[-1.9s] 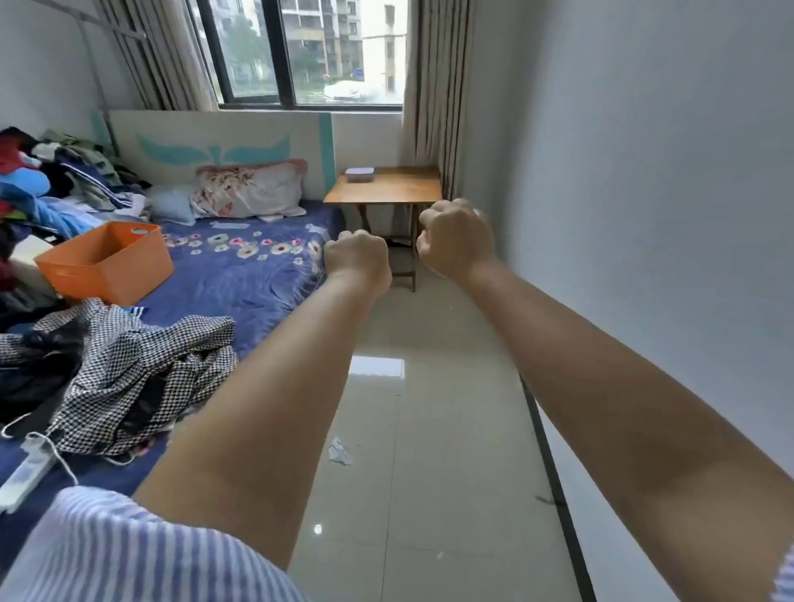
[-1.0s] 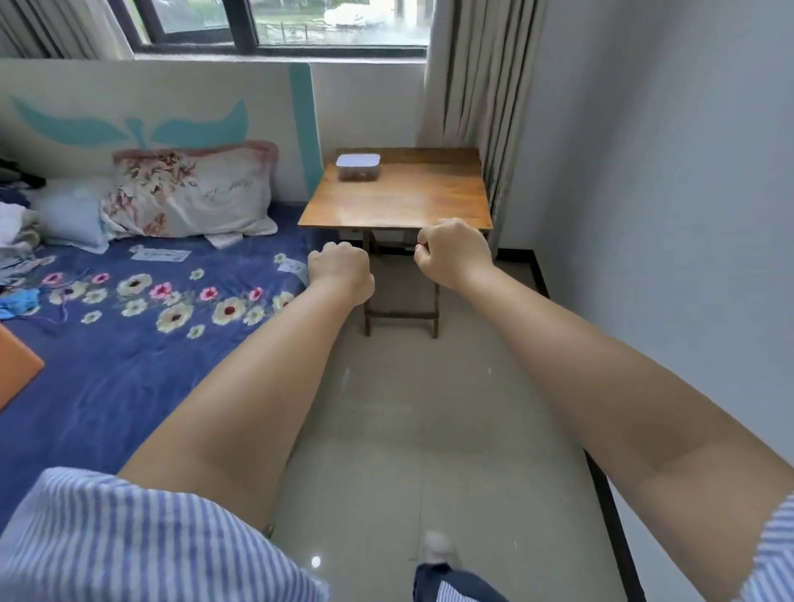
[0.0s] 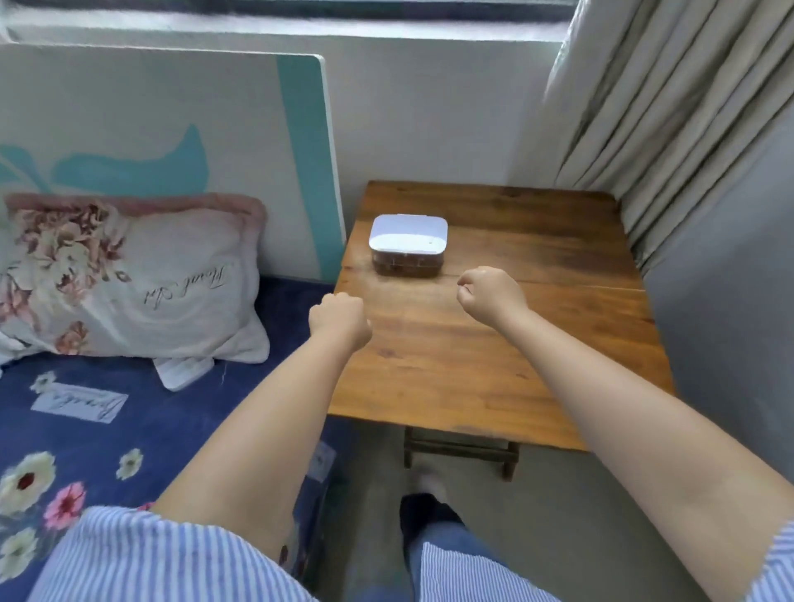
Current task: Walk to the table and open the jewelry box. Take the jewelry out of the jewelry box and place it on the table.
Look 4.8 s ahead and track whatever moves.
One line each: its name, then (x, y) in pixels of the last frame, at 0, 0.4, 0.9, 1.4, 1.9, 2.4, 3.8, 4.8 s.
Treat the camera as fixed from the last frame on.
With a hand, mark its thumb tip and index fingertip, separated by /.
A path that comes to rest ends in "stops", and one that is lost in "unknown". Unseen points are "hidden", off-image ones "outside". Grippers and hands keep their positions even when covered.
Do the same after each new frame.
clear jewelry box with white lid: (408, 243) (409, 239) (409, 260) (387, 352) (391, 346) (393, 347) (387, 342) (387, 342)
gold necklace with red pendant: hidden hidden hidden hidden (368, 381) (367, 385) (384, 369) (608, 329)
silver necklace with small square pendant: hidden hidden hidden hidden (344, 374) (344, 374) hidden (570, 309)
left hand: (355, 313)/(351, 314) (367, 255)/(357, 246) (381, 257)/(378, 253) (351, 347)/(347, 343) (351, 338)/(357, 337) (329, 382)/(330, 374) (354, 358)/(358, 361) (562, 335)/(563, 336)
right hand: (466, 285)/(461, 288) (432, 246)/(441, 241) (431, 274)/(426, 268) (411, 370)/(420, 356) (419, 333)/(420, 321) (373, 383)/(375, 385) (402, 365)/(397, 359) (628, 347)/(628, 346)

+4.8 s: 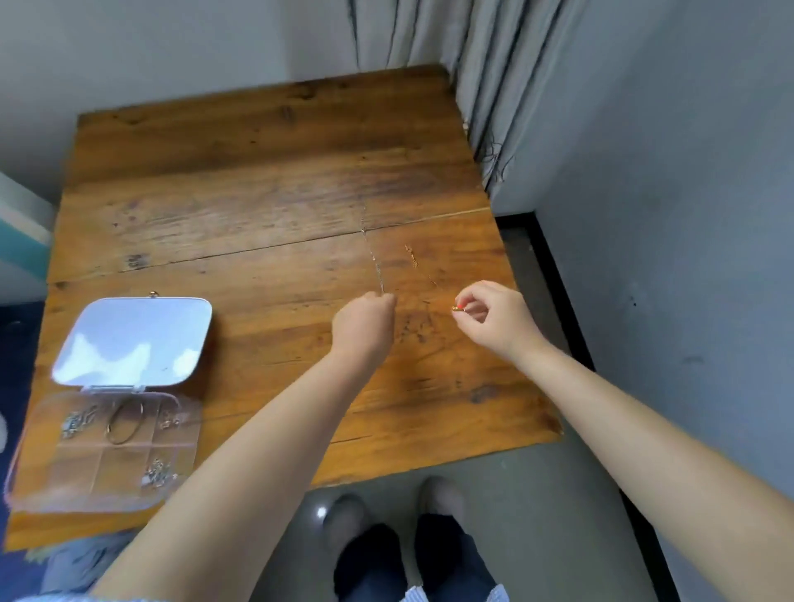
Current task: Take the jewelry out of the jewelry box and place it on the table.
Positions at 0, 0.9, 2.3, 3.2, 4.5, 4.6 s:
clear jewelry box with white lid: (118, 403) (118, 403) (144, 396) stops
gold bangle: (125, 421) (125, 421) (125, 421) (120, 385) (392, 212) (393, 213)
gold necklace with red pendant: (434, 288) (445, 351) stops
silver necklace with small square pendant: (378, 273) (394, 351) (385, 333) stops
silver necklace with white heart pendant: (156, 473) (156, 473) hidden (145, 431) (423, 202) (424, 204)
left hand: (375, 314)/(381, 312) (403, 457)/(405, 456) (24, 493)/(21, 454) (106, 388)/(117, 401) (390, 230)/(391, 228) (389, 231)/(389, 227)
right hand: (458, 312)/(458, 310) (491, 441)/(481, 420) (161, 466)/(165, 466) (218, 398)/(174, 411) (454, 262)/(446, 257) (455, 272)/(449, 266)

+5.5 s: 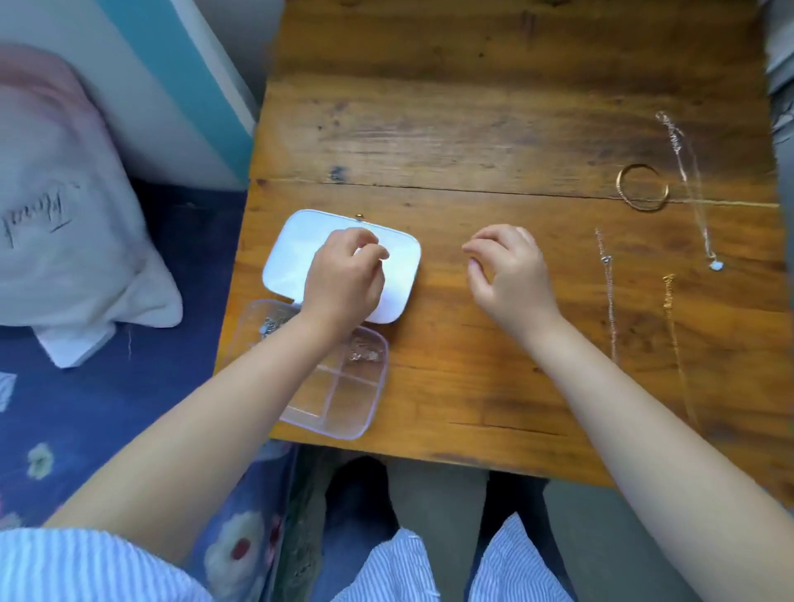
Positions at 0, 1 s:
silver necklace with round pendant: (269, 328) (291, 323)
left hand: (364, 270)/(374, 264) (255, 319)/(266, 315)
right hand: (479, 261)/(471, 253) (378, 357)/(368, 356)

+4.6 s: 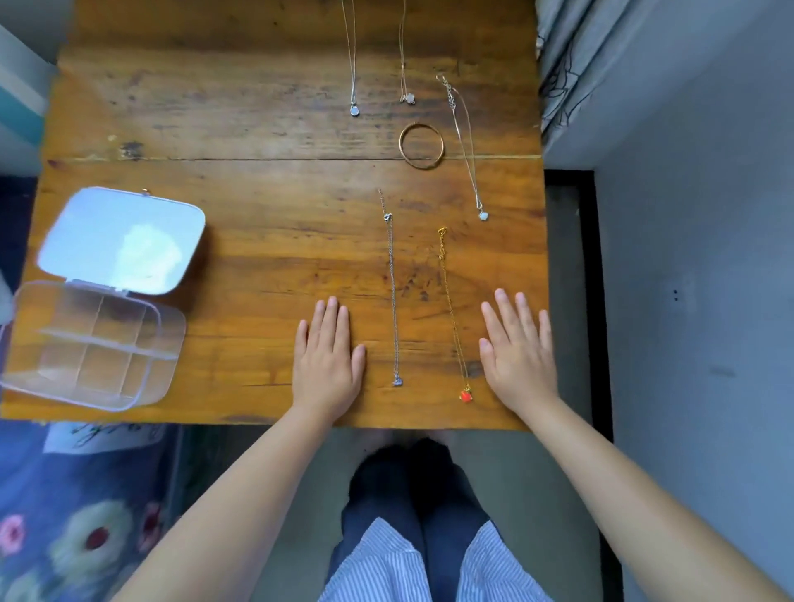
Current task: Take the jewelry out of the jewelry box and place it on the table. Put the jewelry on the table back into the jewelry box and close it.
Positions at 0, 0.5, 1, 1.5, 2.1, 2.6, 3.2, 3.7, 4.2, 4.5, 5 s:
gold necklace with red pendant: (453, 317) (453, 317) (455, 298) (543, 281) (477, 222) (264, 169) outside outside outside (3, 312) (105, 325)
silver necklace with white heart pendant: (464, 145) (464, 145) (464, 145) (454, 142) (418, 136) (121, 203) outside outside outside (19, 313) (96, 312)
left hand: (359, 341)/(338, 304) (359, 342)/(338, 301) (350, 330)/(344, 312) (459, 223)/(487, 199) (397, 127)/(412, 126) (2, 206)/outside outside outside outside outside (16, 309)/(48, 292)
right hand: (484, 337)/(486, 302) (487, 339)/(487, 301) (484, 377)/(477, 368) (581, 271)/(565, 275) (523, 161)/(523, 152) (214, 160)/(143, 136) outside outside outside outside (84, 326)/(64, 318)

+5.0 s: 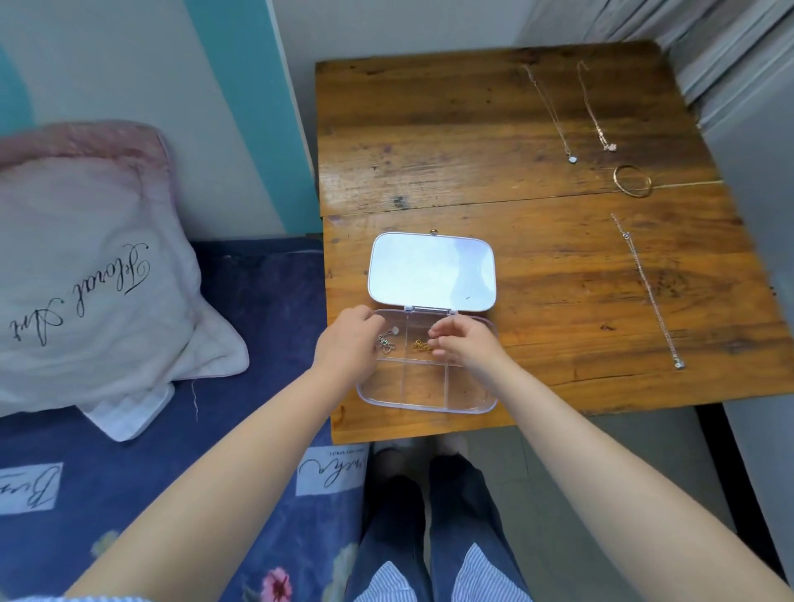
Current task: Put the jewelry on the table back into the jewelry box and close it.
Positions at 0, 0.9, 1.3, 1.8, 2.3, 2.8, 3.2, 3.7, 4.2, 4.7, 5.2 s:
clear jewelry box with white lid: (429, 323) (425, 314) (421, 308) stops
gold bangle: (633, 181) (633, 181) (633, 181) (633, 181) (627, 175) (654, 184) (608, 257) (522, 319) (465, 333) (465, 331) (466, 326)
silver necklace with round pendant: (551, 114) (551, 114) (551, 114) (551, 114) (553, 117) (586, 186) (526, 297) (394, 361) (378, 368) (386, 387) (386, 381)
left hand: (363, 337)/(377, 321) (359, 338)/(358, 309) (492, 255)/(485, 248) (574, 181)/(553, 178) (559, 159)/(548, 159) (570, 186)/(582, 206) (515, 270)/(539, 298) (374, 286)/(390, 347) (371, 291)/(377, 340) (402, 340)/(386, 371) (380, 362)/(376, 364)
right hand: (439, 342)/(425, 336) (494, 345)/(490, 341) (649, 261)/(637, 260) (653, 202)/(641, 182) (643, 188)/(637, 190) (662, 177)/(658, 187) (605, 250)/(619, 268) (524, 307)/(526, 338) (479, 322)/(482, 332) (492, 341)/(488, 331) (510, 353)/(497, 331)

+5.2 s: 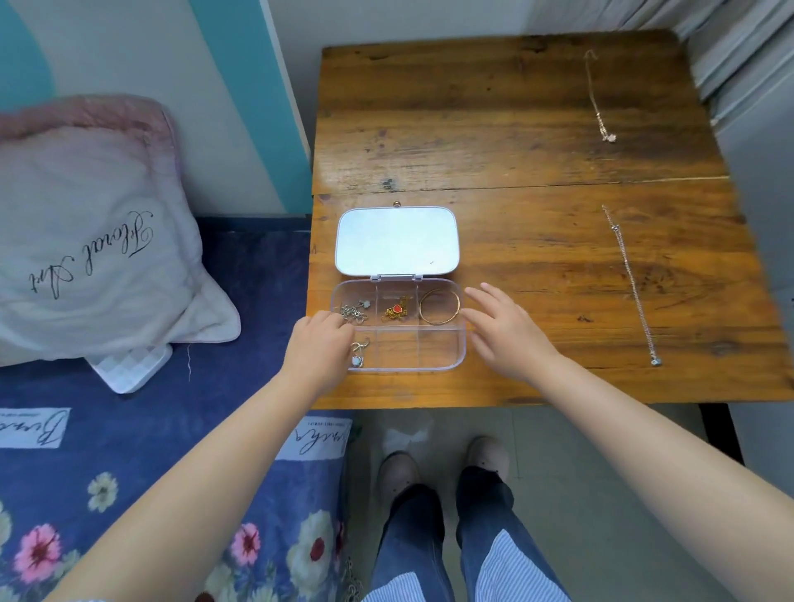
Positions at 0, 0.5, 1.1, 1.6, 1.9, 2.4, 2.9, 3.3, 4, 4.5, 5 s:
clear jewelry box with white lid: (398, 290) (398, 290) (398, 290) (398, 290) (398, 290) (398, 290) (398, 290) (396, 291) (397, 288) (401, 287) (400, 321)
rose gold necklace: (595, 98) (595, 98) (592, 98) (612, 116) (646, 160) (748, 200) (520, 361) (431, 287) (393, 359) (393, 359) hidden
left hand: (347, 334)/(345, 336) (529, 225)/(518, 225) (545, 215)/(521, 198) (548, 214)/(524, 196) (549, 215)/(528, 193) (528, 317)/(504, 300) (348, 381)/(337, 357) (319, 361)/(334, 347) (333, 356)/(337, 351) (338, 355)/(337, 346) (332, 323)/(340, 328)
right hand: (474, 334)/(464, 313) (666, 215)/(653, 211) (601, 134)/(610, 130) (644, 150)/(639, 154) (674, 209)/(669, 210) (762, 189)/(780, 187) (524, 328)/(525, 336) (428, 283)/(420, 285) (432, 303)/(424, 299) (458, 257)/(449, 246) (459, 322)/(459, 312)

